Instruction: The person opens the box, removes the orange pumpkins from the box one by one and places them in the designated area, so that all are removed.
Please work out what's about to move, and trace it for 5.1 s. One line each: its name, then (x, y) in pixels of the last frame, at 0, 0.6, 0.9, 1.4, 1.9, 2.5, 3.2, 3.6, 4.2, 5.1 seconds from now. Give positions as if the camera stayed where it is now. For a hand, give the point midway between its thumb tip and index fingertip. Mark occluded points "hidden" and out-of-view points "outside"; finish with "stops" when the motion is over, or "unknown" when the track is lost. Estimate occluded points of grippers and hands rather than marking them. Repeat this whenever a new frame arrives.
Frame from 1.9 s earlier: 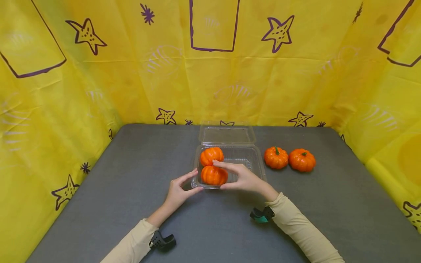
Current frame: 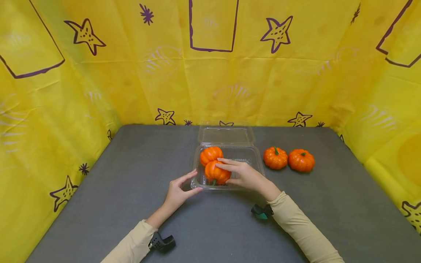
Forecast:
small orange pumpkin: (218, 172) (219, 170) (218, 170) (223, 172) (225, 171) (235, 165) (261, 167) (270, 168) (278, 170) (280, 177)
right hand: (219, 176) (223, 172) (224, 172) (230, 173) (232, 170) (239, 162) (267, 164) (276, 167) (284, 169) (285, 177)

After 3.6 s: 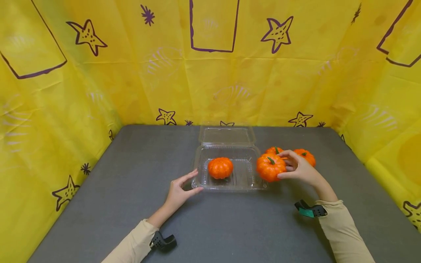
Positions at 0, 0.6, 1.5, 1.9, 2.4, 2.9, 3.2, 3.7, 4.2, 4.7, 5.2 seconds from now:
small orange pumpkin: (271, 167) (279, 170) (281, 177) stops
right hand: (277, 166) (284, 169) (286, 176) (285, 177) (285, 177) (286, 166) (273, 162) (252, 163) (234, 165) (220, 174) (217, 175)

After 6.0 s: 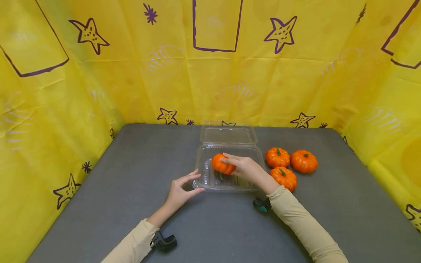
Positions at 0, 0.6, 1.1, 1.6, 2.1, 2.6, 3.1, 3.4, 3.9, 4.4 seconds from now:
small orange pumpkin: (224, 164) (222, 162) (224, 159) (228, 160) (235, 161) (250, 164) (276, 163) (297, 169) (313, 178) (315, 186)
right hand: (224, 168) (226, 165) (230, 162) (235, 162) (242, 162) (257, 163) (286, 164) (308, 169) (322, 177) (324, 187)

